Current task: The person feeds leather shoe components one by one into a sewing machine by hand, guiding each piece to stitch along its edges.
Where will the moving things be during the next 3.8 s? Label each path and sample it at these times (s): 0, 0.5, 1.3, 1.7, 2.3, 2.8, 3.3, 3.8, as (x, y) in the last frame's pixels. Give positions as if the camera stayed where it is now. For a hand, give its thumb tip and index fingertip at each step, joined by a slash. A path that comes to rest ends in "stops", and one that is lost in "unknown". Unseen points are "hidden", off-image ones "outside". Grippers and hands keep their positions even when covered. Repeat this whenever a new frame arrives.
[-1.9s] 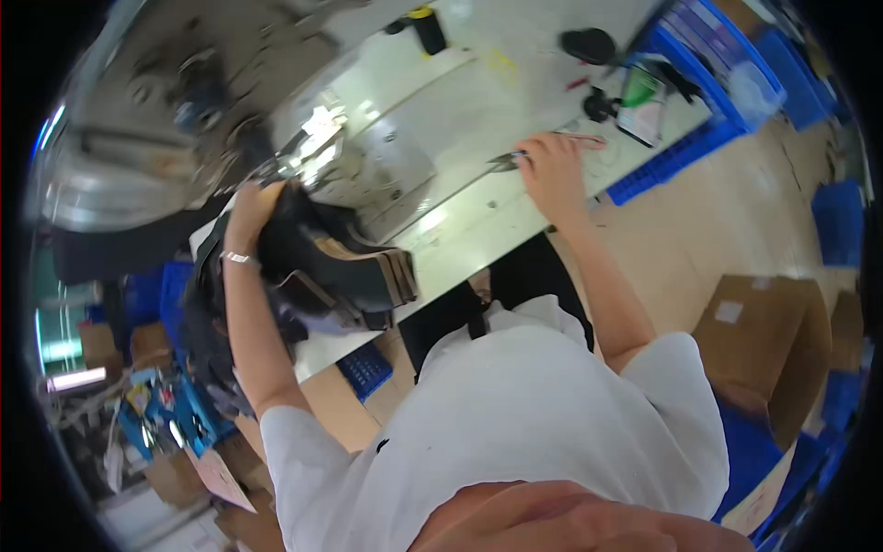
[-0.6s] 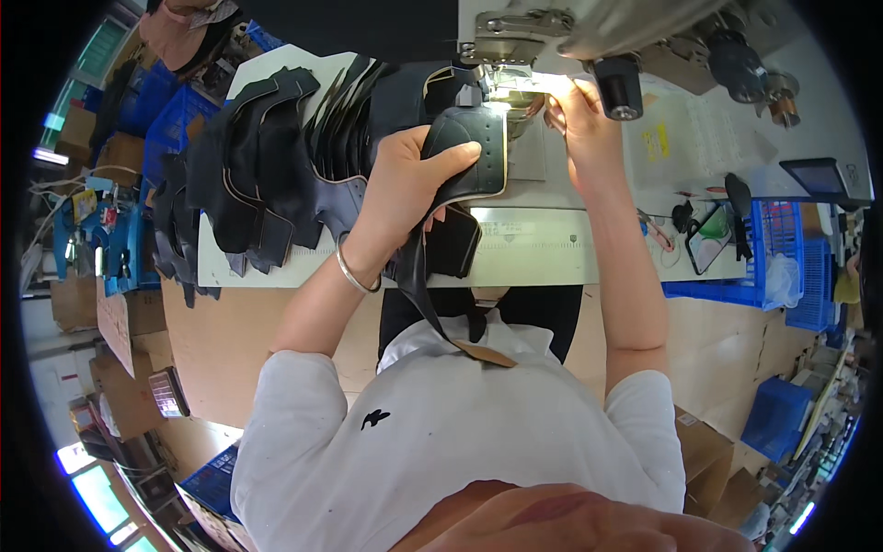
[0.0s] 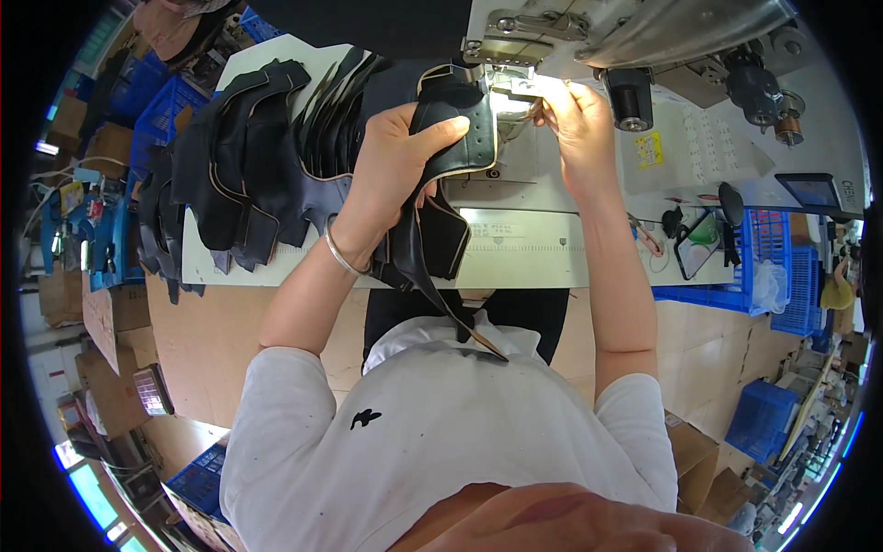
black leather shoe upper: (419, 196) (420, 200) (414, 197) (414, 187) (418, 184) (410, 176) (426, 174) (435, 182)
left hand: (459, 122)/(456, 139) (461, 117)/(458, 135) (460, 111)/(460, 123) (458, 102)/(463, 103) (455, 88)/(459, 92) (448, 73)/(452, 79) (450, 69)/(448, 82) (446, 74)/(451, 88)
right hand: (542, 85)/(527, 95) (542, 147)/(541, 168) (554, 243)/(561, 255) (551, 244)/(559, 257) (552, 243)/(561, 258) (552, 242)/(560, 256) (553, 240)/(561, 255) (572, 235)/(569, 240)

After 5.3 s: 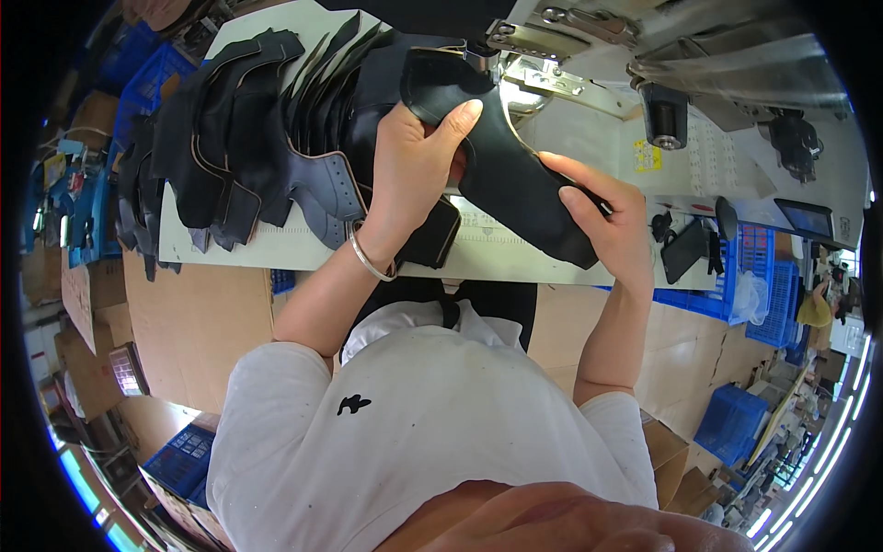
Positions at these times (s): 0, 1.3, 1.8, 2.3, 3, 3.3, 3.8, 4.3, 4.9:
black leather shoe upper: (508, 179) (491, 158) (479, 141) (473, 143) (475, 151) (482, 148) (487, 146) (480, 143) (474, 133)
metal swing-away edge guide: (546, 81) (546, 81) (546, 81) (546, 81) (547, 77) (538, 43) stops
left hand: (472, 105)/(471, 115) (470, 64)/(466, 64) (490, 182)/(468, 152) (477, 168)/(441, 122) (478, 171)/(448, 103) (482, 174)/(452, 107) (485, 161)/(447, 96) (475, 124)/(451, 74) (466, 83)/(458, 65)
right hand: (560, 193)/(545, 160) (530, 167)/(526, 129) (511, 160)/(517, 123) (493, 181)/(514, 133) (575, 94)/(554, 88) (559, 133)/(547, 132) (521, 209)/(532, 213) (501, 200)/(510, 209) (500, 167)/(507, 179)

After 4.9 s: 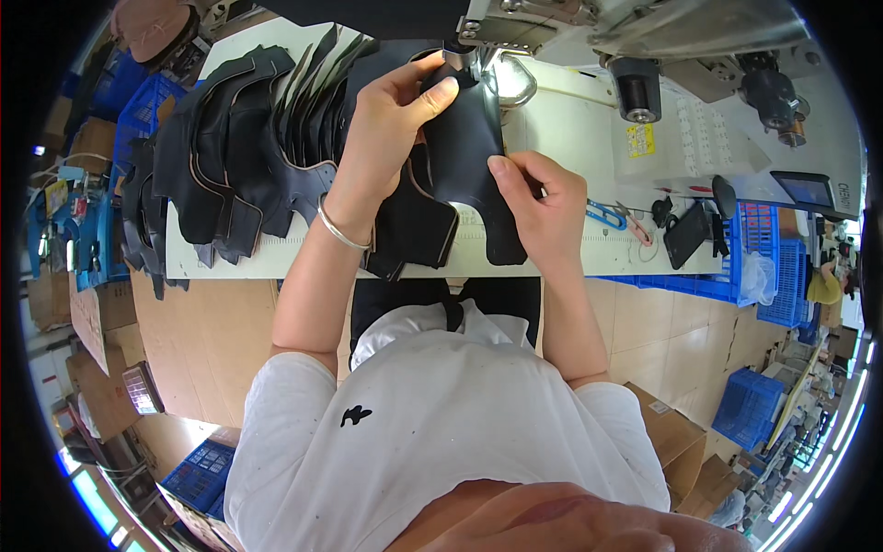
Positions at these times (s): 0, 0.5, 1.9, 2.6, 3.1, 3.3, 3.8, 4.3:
black leather shoe upper: (462, 131) (453, 123) (448, 116) (471, 119) (462, 114) (461, 107) (449, 98) (444, 108)
metal swing-away edge guide: (510, 33) (510, 33) (510, 33) (530, 74) stops
left hand: (451, 83)/(442, 66) (444, 67)/(455, 60) (446, 126)/(454, 157) (485, 133)/(496, 131) (471, 127)/(471, 145) (468, 120)/(464, 141) (459, 102)/(463, 110) (454, 83)/(459, 89)
right hand: (490, 163)/(499, 174) (482, 135)/(489, 146) (466, 125)/(485, 147) (546, 114)/(562, 99) (536, 226)/(534, 213) (534, 230)/(530, 219) (526, 231)/(524, 220) (525, 232)/(523, 221)

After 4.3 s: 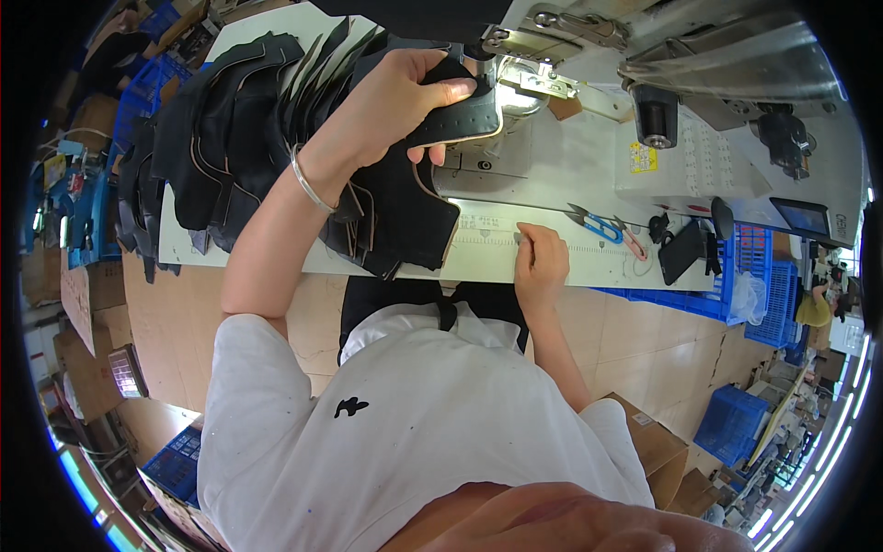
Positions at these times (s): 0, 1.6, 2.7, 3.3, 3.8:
black leather shoe upper: (455, 110) (444, 86) (436, 78) (432, 78) (431, 71)
left hand: (468, 87)/(472, 93) (459, 49)/(459, 60) (462, 87)/(454, 105) (459, 81)/(427, 125) (455, 72)/(435, 107)

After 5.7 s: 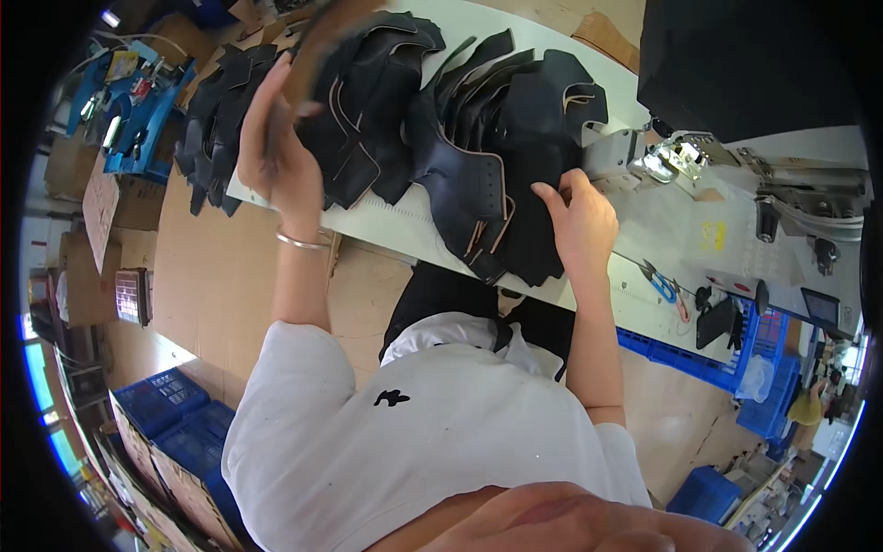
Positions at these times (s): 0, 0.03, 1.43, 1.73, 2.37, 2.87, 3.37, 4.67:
black leather shoe upper: (315, 62) (302, 125) (441, 98) stops
black leather shoe upper: (535, 166) (534, 165) (593, 210) (592, 211) (582, 202) (589, 195) (580, 189) (572, 189)
left hand: (296, 95)/(311, 67) (285, 105)/(297, 72) (617, 155)/(611, 161) (616, 155)/(612, 160) (615, 153)/(609, 155) (620, 161)/(606, 165) (621, 148)/(619, 139) (619, 118)/(611, 124)
right hand: (538, 188)/(564, 192) (539, 186)/(565, 193) (660, 161)/(662, 168) (658, 160)/(661, 169) (611, 264)/(610, 279) (601, 276)/(604, 289) (599, 276)/(604, 290) unknown

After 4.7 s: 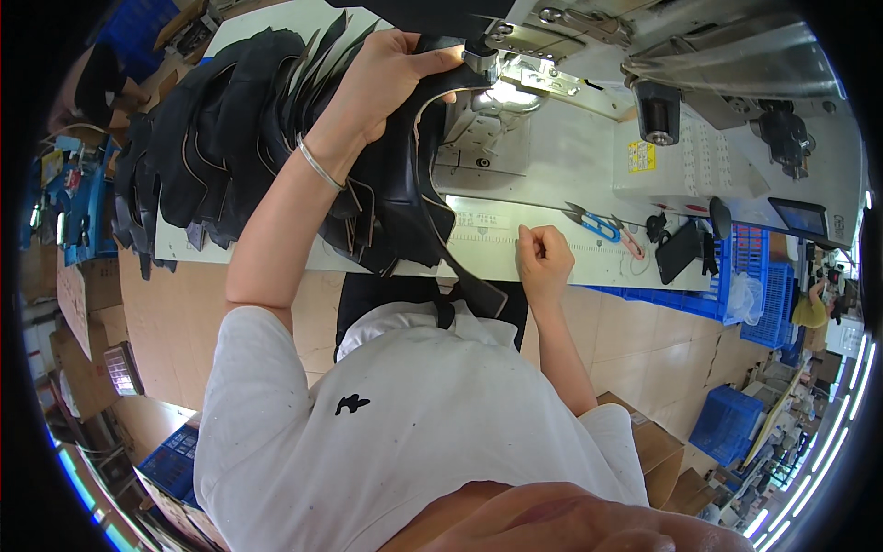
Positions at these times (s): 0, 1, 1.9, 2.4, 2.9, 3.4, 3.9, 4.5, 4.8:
black leather shoe upper: (403, 159) (447, 165) (492, 180) (501, 176) (497, 165) (485, 151) (472, 142) stops
left hand: (461, 56)/(459, 66) (459, 79)/(463, 73) (471, 113)/(455, 107) (469, 105)/(454, 104) (466, 82)/(463, 73) (464, 62)/(466, 58) (495, 198)/(485, 173) (475, 175)/(456, 156) (468, 159)/(446, 153)

